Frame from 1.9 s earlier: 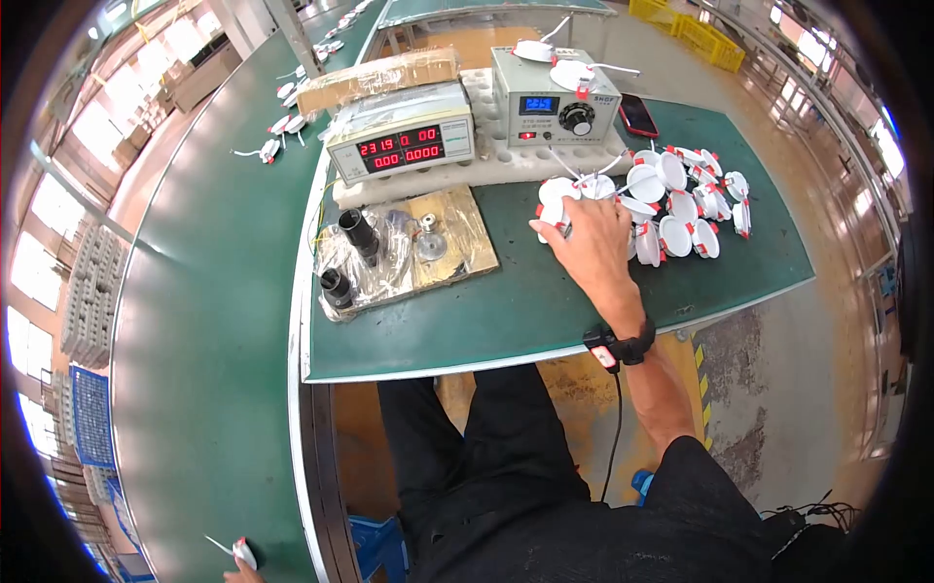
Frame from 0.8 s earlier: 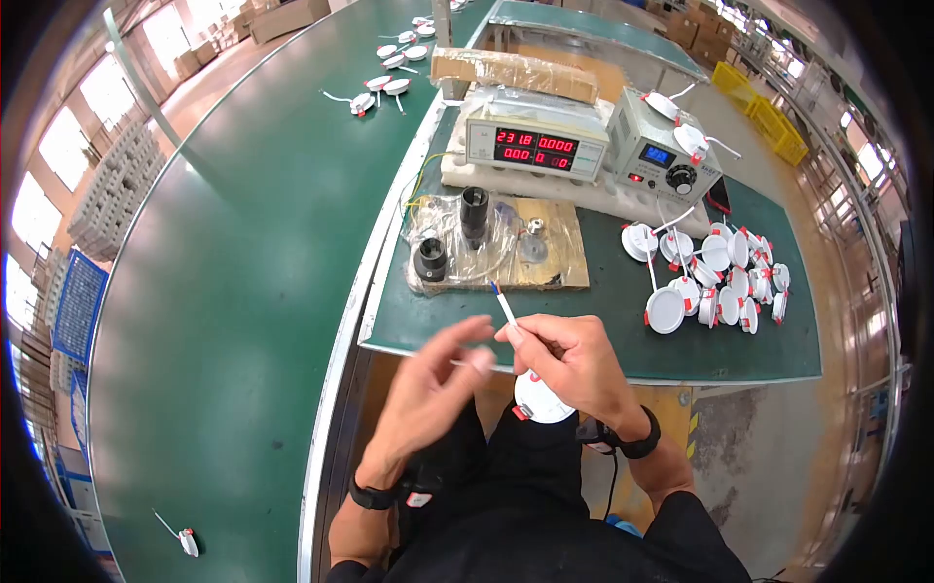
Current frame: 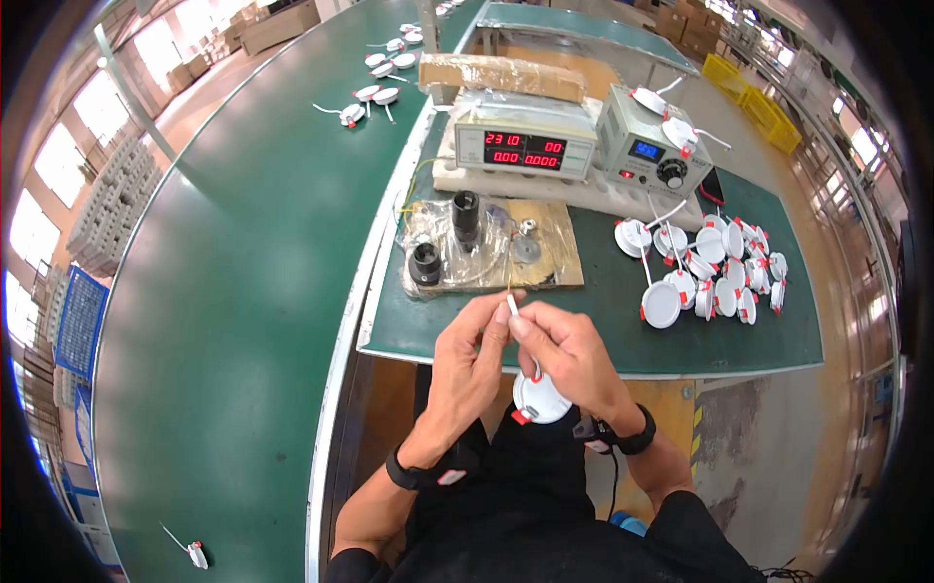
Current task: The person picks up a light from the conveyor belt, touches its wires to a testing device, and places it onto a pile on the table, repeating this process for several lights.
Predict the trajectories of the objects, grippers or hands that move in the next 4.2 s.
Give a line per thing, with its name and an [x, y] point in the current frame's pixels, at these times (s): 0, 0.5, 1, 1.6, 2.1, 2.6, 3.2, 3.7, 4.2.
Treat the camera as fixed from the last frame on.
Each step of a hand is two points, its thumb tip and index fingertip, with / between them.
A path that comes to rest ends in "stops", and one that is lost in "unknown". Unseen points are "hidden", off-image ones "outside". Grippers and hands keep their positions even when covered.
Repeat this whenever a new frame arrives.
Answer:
white round downlight with red clips: [541, 396] [556, 342] [559, 337] [554, 331] stops
left hand: [505, 311]/[514, 298] [562, 332]/[562, 313] [561, 308]/[566, 299] [563, 301]/[568, 295] [569, 308]/[567, 298] [569, 308]/[570, 296] [569, 313]/[569, 297] [567, 313]/[569, 298] [558, 301]/[566, 299]
right hand: [518, 322]/[509, 338] [538, 256]/[536, 279] [535, 254]/[539, 273] stops

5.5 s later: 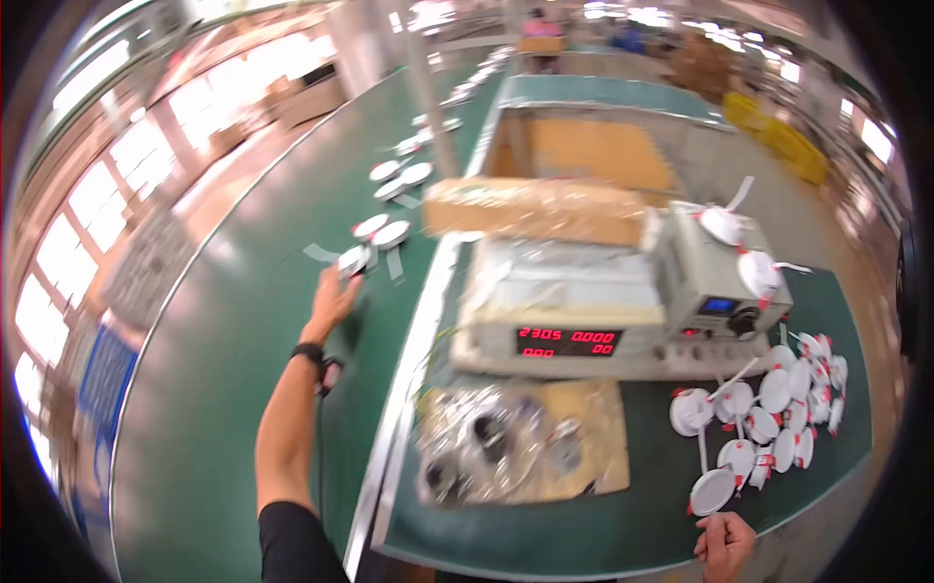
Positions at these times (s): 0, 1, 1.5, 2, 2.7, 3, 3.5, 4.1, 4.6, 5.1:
white round downlight with red clips: [352, 261] outside outside outside outside [579, 564] [585, 546] [594, 536] [596, 531] [595, 526]
left hand: [359, 280]/[342, 257] outside outside outside outside/[595, 550] [605, 558]/[612, 523] [606, 545]/[613, 510] stops
right hand: [714, 516]/[701, 525] outside outside outside [574, 507]/[563, 519] [570, 472]/[570, 490] [571, 462]/[575, 482] stops

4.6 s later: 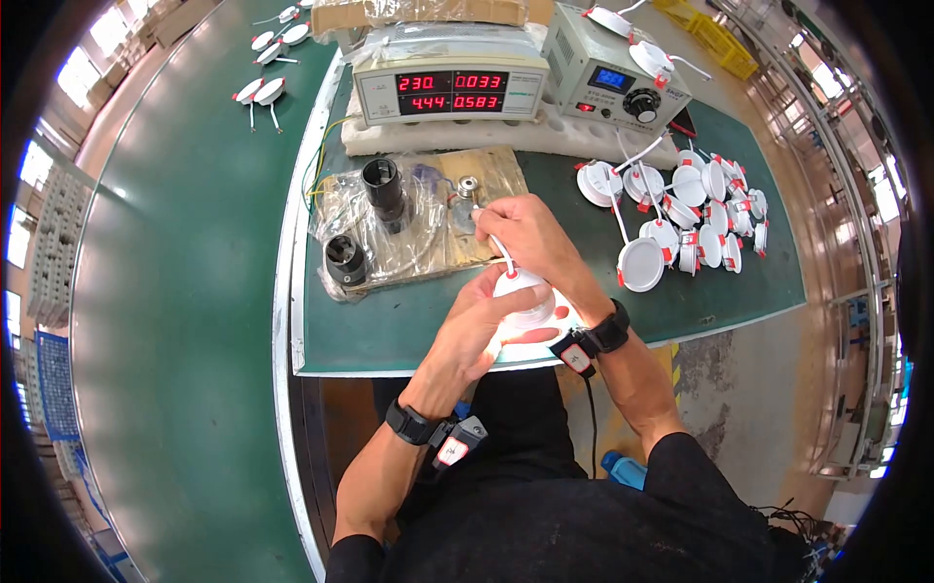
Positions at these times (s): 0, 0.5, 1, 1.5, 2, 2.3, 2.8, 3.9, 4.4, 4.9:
white round downlight with red clips: [522, 297] [521, 299] [519, 299] [518, 303] [267, 567] hidden hidden hidden hidden hidden
white round downlight with red clips: [250, 90] [250, 90] [250, 90] [250, 90] [250, 90] [250, 90] [242, 90] [688, 183] [657, 201] [594, 486]
white round downlight with red clips: [270, 90] [270, 90] [270, 90] [270, 90] [270, 90] [270, 90] [252, 102] [652, 212] [621, 213] [621, 213]
left hand: [545, 293]/[541, 269] [541, 299]/[539, 270] [540, 300]/[538, 268] [517, 274]/[533, 276] [228, 548]/[216, 546] [167, 340]/[162, 335] [250, 135]/[237, 130] [633, 184]/[619, 176] [584, 230]/[571, 224] [518, 405]/[500, 393]
right hand: [477, 214]/[487, 242] [483, 219]/[490, 243] [482, 217]/[489, 243] [481, 216]/[487, 245] [547, 249]/[541, 276] [574, 231]/[568, 260] [590, 229]/[584, 252] [609, 288]/[599, 279] [631, 264]/[657, 220] [541, 401]/[547, 384]

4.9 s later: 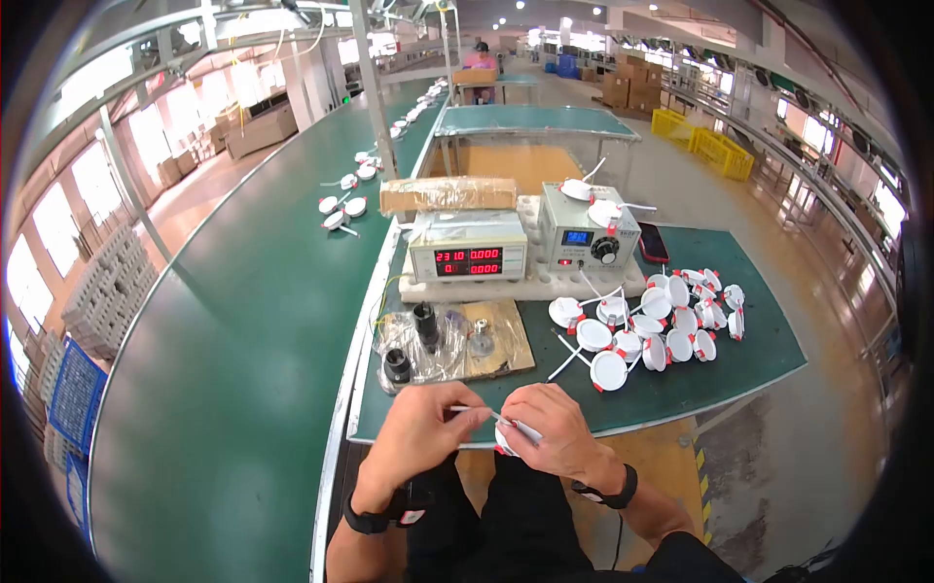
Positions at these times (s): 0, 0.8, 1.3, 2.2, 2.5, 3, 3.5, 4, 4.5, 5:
white round downlight with red clips: [515, 436] [460, 447] [481, 446] [471, 380] [469, 373] [471, 364] [484, 364] stops
left hand: [486, 416]/[478, 413] [428, 392]/[450, 406] [456, 397]/[475, 401] [508, 396]/[512, 382] [508, 392]/[513, 380] [508, 386]/[516, 373] [513, 391]/[519, 379] [512, 390]/[519, 378] [508, 383]/[518, 378] [507, 384]/[518, 379]
right hand: [508, 429]/[508, 414] [468, 431]/[467, 430] [485, 418]/[479, 425] [487, 346]/[490, 363] stops

